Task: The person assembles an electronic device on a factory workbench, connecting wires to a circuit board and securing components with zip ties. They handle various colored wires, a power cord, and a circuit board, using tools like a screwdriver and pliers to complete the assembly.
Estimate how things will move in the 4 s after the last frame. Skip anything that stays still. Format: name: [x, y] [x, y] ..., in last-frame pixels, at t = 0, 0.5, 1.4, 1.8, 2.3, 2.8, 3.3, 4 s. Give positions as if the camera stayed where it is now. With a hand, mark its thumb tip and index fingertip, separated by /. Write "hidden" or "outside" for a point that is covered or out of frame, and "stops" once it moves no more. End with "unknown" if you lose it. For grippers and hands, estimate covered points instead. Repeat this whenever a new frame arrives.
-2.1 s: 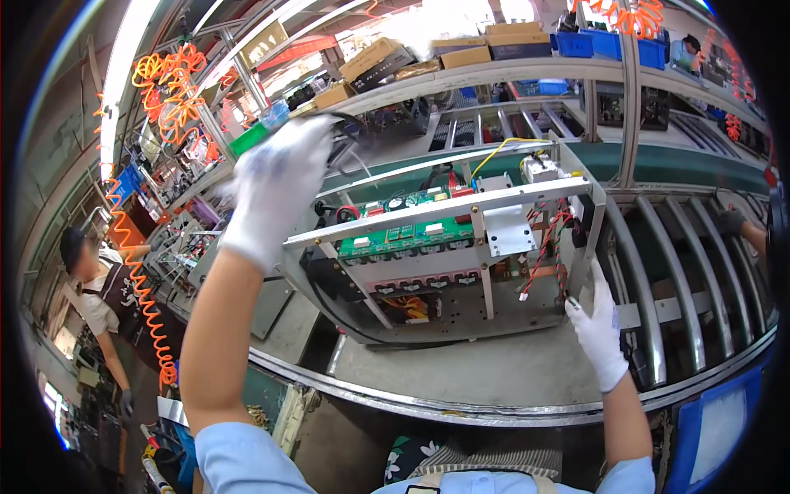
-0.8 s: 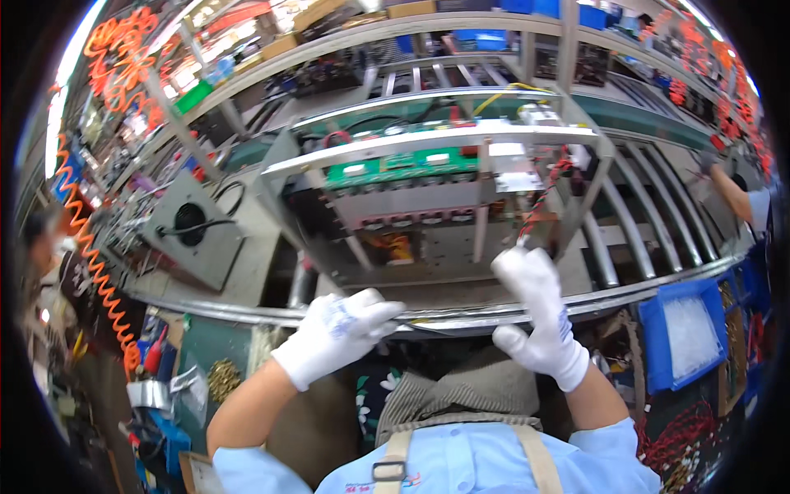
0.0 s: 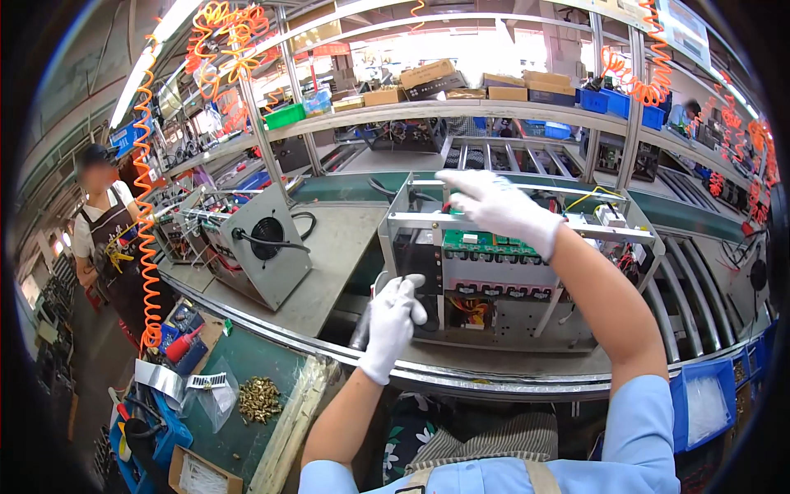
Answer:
thin black cable: [434, 212] [572, 180] hidden hidden hidden [539, 195] stops
red and black twisted wire: hidden hidden hidden hidden [701, 322] [447, 461] [440, 394] [439, 369]
left hand: [407, 283]/[420, 283] [403, 300]/[409, 277] [505, 313]/[517, 294] [484, 331]/[490, 313] [577, 393]/[571, 323] [425, 360]/[435, 360] [475, 382]/[480, 369] [456, 327]/[450, 317]
right hand: [454, 199]/[445, 182] [567, 124]/[570, 132] unknown

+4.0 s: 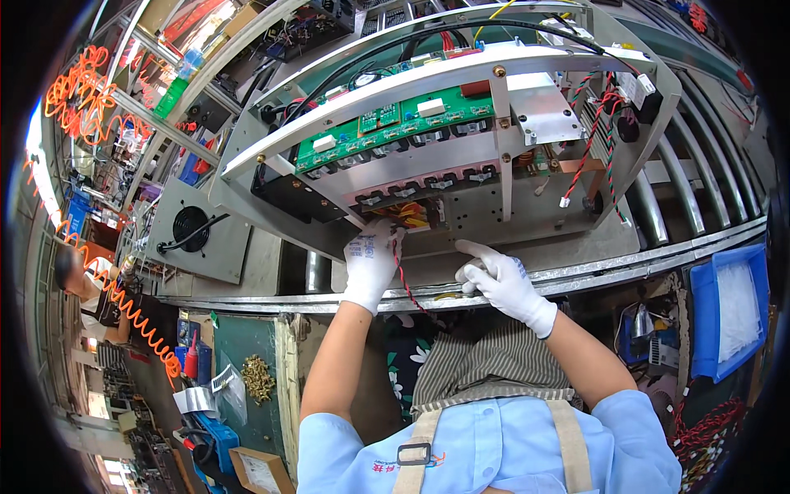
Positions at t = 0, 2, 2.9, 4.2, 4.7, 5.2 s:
red and black twisted wire: [405, 284] [361, 259] [394, 196] stops
left hand: [399, 234]/[390, 224] [332, 177]/[357, 189] [514, 339]/[522, 325] [503, 363]/[527, 341] [485, 349]/[498, 336] [499, 348]/[513, 326]
right hand: [466, 270]/[461, 247] [332, 85]/[335, 78] [686, 349]/[695, 329] unknown

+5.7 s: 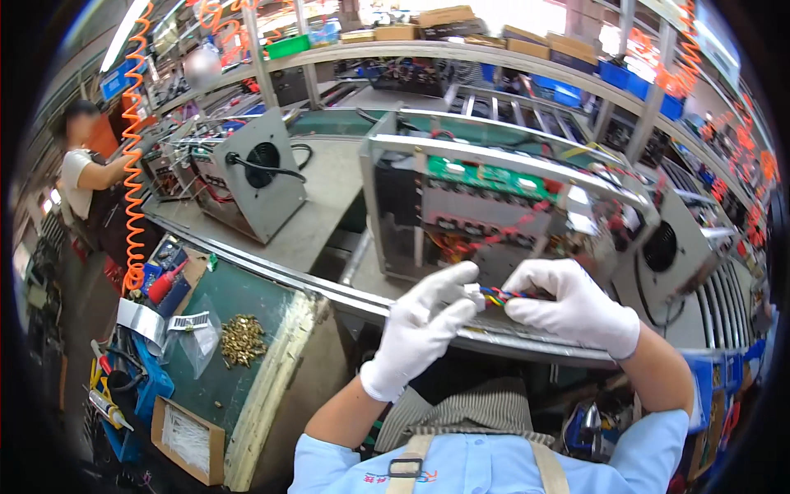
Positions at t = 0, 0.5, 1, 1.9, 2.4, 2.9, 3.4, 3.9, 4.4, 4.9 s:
red and blue twisted wire: [496, 296] [399, 201] [214, 145] [228, 134] [223, 137] [221, 136] [229, 111] [364, 174] [505, 216] [631, 268]
left hand: [471, 303]/[472, 268] [375, 207]/[380, 194] [210, 148]/[217, 150] [225, 163]/[224, 167] [231, 162]/[228, 166] [225, 164]/[224, 166] [212, 120]/[215, 116] [360, 174]/[365, 188] [503, 192]/[500, 196] [633, 222]/[646, 209]
right hand: [513, 308]/[511, 303] [407, 183]/[406, 194] [215, 143]/[208, 133] [228, 134]/[229, 135] [226, 135]/[229, 135] [221, 138]/[224, 137] [236, 113]/[235, 108] [368, 175]/[370, 171] [544, 187]/[539, 185] outside

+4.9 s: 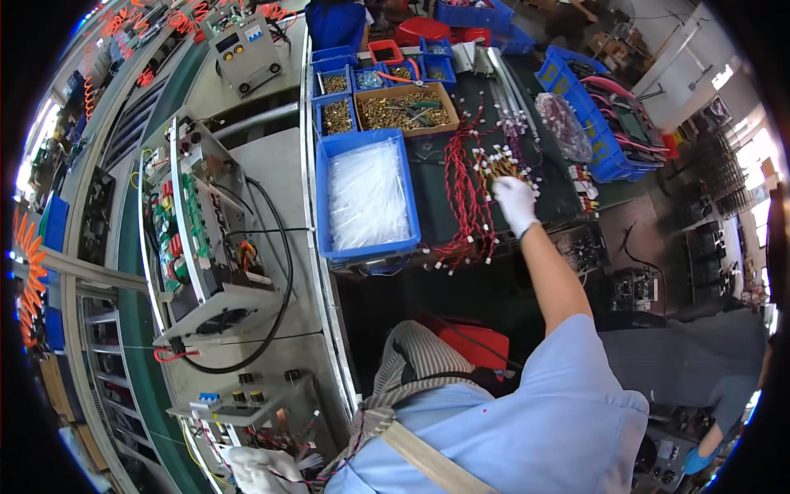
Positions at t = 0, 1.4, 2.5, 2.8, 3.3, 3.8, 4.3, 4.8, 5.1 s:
red and blue twisted wire: [327, 463] outside hidden hidden hidden hidden outside [397, 486] [399, 470]
yellow, red and green twisted wire: [500, 173] outside [211, 488] outside [217, 493] [211, 491] outside stops
left hand: [281, 465]/[258, 455] outside/[294, 488] outside outside outside outside outside outside outside
right hand: [494, 184]/[494, 185] outside outside/[265, 492] outside outside/[269, 493] outside/[259, 493] outside [398, 470]/[398, 471] [403, 463]/[401, 464]

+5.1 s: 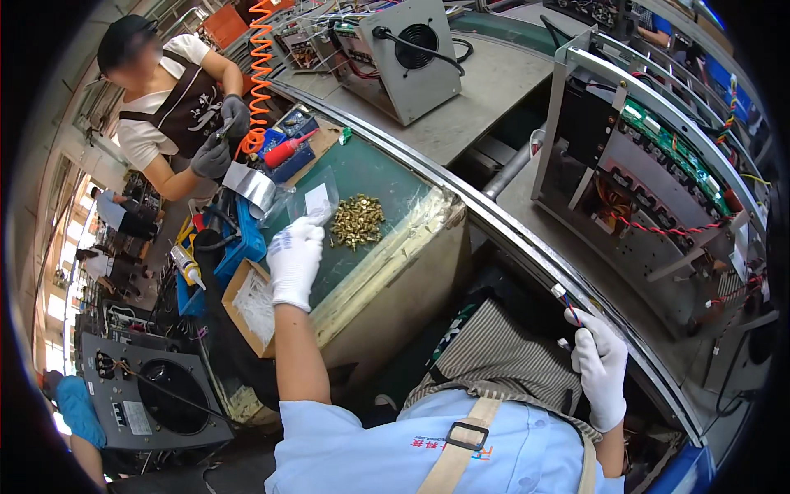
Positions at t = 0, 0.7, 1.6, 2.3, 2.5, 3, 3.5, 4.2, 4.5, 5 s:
red and blue twisted wire: [570, 309] [606, 323] [653, 333] [722, 329] [725, 335] [725, 341] [727, 337] [706, 283] [696, 297] [654, 324]
white zip tie: hidden hidden [645, 320] [628, 294] [624, 302] [608, 305] [600, 307] [609, 299] [613, 296] [661, 303]
white zip tie: hidden hidden hidden [628, 294] [624, 302] hidden hidden hidden hidden [661, 303]
left hand: [317, 230]/[315, 226] [249, 275]/[244, 277] [637, 324]/[650, 310] [620, 305]/[623, 301] [615, 313]/[618, 309] [597, 318]/[598, 313] [590, 318]/[590, 314] [580, 310]/[581, 307] [610, 308]/[612, 300] [652, 322]/[654, 318]
right hand: [580, 331]/[570, 320] [619, 331]/[617, 314] [650, 331]/[655, 318] [709, 286]/[711, 275] [711, 292]/[715, 272] [713, 295]/[717, 274] [713, 287]/[717, 273] [699, 299]/[707, 284] [698, 307]/[701, 291] [660, 331]/[669, 311]

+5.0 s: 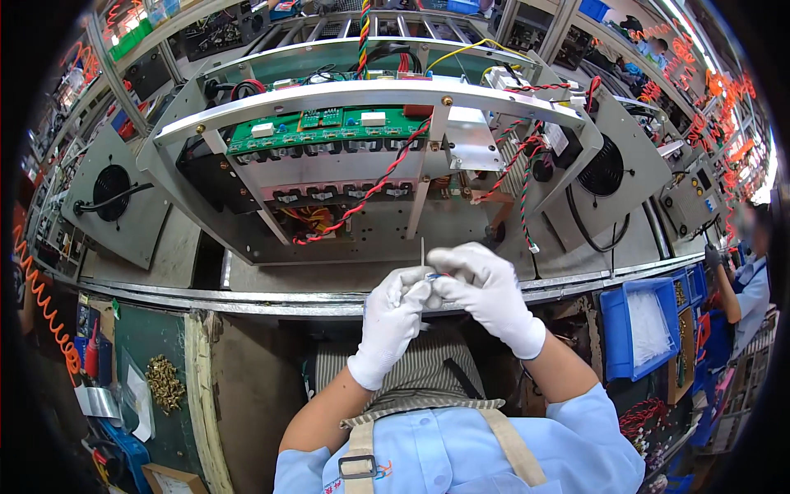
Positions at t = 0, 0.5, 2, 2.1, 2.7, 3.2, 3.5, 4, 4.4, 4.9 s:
red and blue twisted wire: [434, 277] [524, 219] [477, 221] [477, 221] [482, 242] [488, 271] [492, 276] [505, 282] [500, 278] [480, 279]
white zip tie: [422, 257] [380, 262] [415, 303] [418, 304] [459, 323] [460, 358] [459, 382] [468, 394] [471, 394] [492, 347]
white zip tie: [422, 257] [380, 262] [395, 305] [398, 305] [413, 325] [426, 342] [428, 347] [431, 355] [434, 362] [415, 370]
left hand: [425, 283]/[428, 273] [384, 277]/[386, 275] [408, 299]/[412, 293] [416, 303]/[420, 296] [451, 269]/[452, 263] [466, 291]/[459, 265] [467, 325]/[470, 322] [480, 339]/[482, 321] [483, 318]/[482, 311] [460, 329]/[460, 324]
right hand: [440, 284]/[435, 259] [464, 191]/[463, 180] [458, 302]/[442, 288] [468, 298]/[451, 286] [486, 288]/[471, 288] [462, 354]/[452, 357] [475, 360]/[466, 362] [494, 355]/[478, 360] [495, 358]/[481, 358] [520, 331]/[510, 327]

